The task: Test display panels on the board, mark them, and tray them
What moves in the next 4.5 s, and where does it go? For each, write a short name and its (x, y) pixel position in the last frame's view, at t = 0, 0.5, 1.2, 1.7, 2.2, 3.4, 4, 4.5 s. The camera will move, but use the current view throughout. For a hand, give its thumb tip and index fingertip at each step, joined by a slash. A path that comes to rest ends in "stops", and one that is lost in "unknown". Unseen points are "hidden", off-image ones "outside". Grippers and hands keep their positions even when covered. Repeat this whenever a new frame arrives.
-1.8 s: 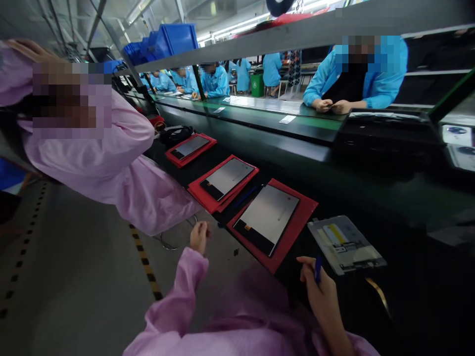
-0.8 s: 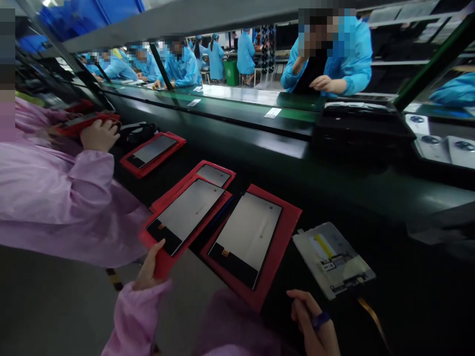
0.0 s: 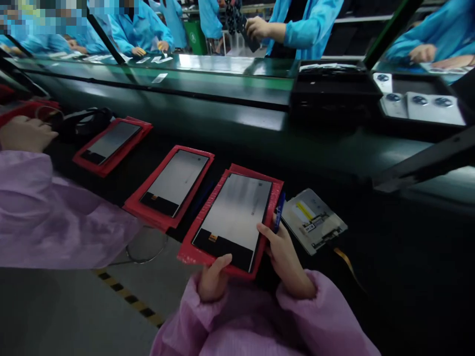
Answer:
display panel on red bubble sleeve: (234, 219) (237, 211) (239, 208) stops
blue pen: (278, 213) (276, 224) (282, 250) (251, 280) (275, 236) (245, 224) (239, 253) (257, 271)
blue pen cap: hidden hidden (261, 266) (233, 300) (192, 270) (217, 248) (220, 267) (232, 272)
left hand: (228, 254)/(231, 244) (211, 254)/(204, 263) (213, 277)/(208, 298) (233, 303)/(236, 318) (188, 269)/(196, 288) (218, 251)/(223, 243) (222, 272)/(229, 257) (236, 277)/(230, 256)
right hand: (258, 222)/(261, 211) (271, 224)/(265, 225) (266, 246)/(255, 236) (235, 281)/(238, 304) (301, 228)/(291, 235) (239, 218)/(248, 230) (230, 242)/(244, 245) (237, 248)/(232, 254)

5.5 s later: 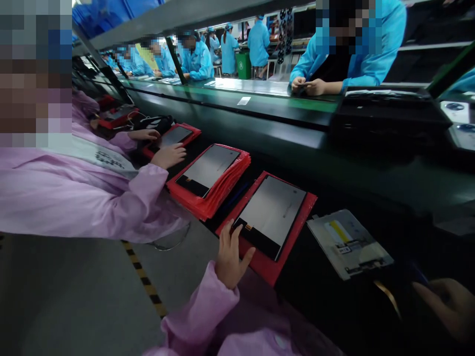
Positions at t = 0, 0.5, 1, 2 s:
blue pen: (390, 270) (439, 276) stops
left hand: (252, 246)/(242, 227) (254, 250)/(242, 227) (257, 253)/(242, 226) (245, 238)/(232, 217)

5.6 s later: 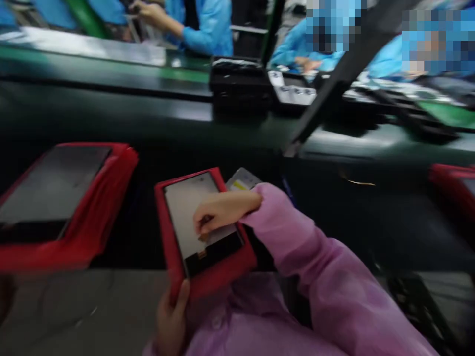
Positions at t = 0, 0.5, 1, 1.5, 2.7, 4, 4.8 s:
display panel on red bubble sleeve: (200, 221) (194, 213) (192, 212) (192, 212) (197, 219) (196, 212) (196, 212)
orange ribbon cable: hidden (203, 225) (193, 231) (194, 232) (198, 240) hidden hidden
left hand: (185, 284)/(185, 291) (167, 278)/(154, 276) (195, 263)/(192, 247) (194, 260)/(193, 247) (196, 280)/(193, 287) (196, 268)/(188, 259) (197, 268)/(189, 259)
right hand: (200, 235)/(195, 238) (196, 237)/(202, 236) (190, 236)/(188, 239) (189, 237)/(184, 241) (191, 245)/(188, 249) (195, 245)/(191, 249) (188, 248)/(189, 252)

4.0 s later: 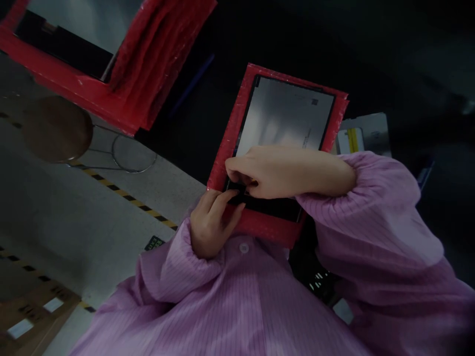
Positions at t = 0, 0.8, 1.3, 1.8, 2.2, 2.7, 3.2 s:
orange ribbon cable: hidden hidden hidden hidden (272, 186) (381, 230) (367, 259)
left hand: (239, 205)/(236, 193) (239, 206)/(236, 193) (239, 206)/(237, 192) (241, 198)/(239, 182) (246, 192)/(247, 179) (239, 193)/(243, 182) (216, 196)/(207, 205)
right hand: (252, 184)/(241, 183) (244, 184)/(237, 185) (240, 182)/(237, 182) (245, 185)/(232, 180) (302, 177)/(284, 154) (324, 258)/(315, 251) (384, 319)/(375, 324)

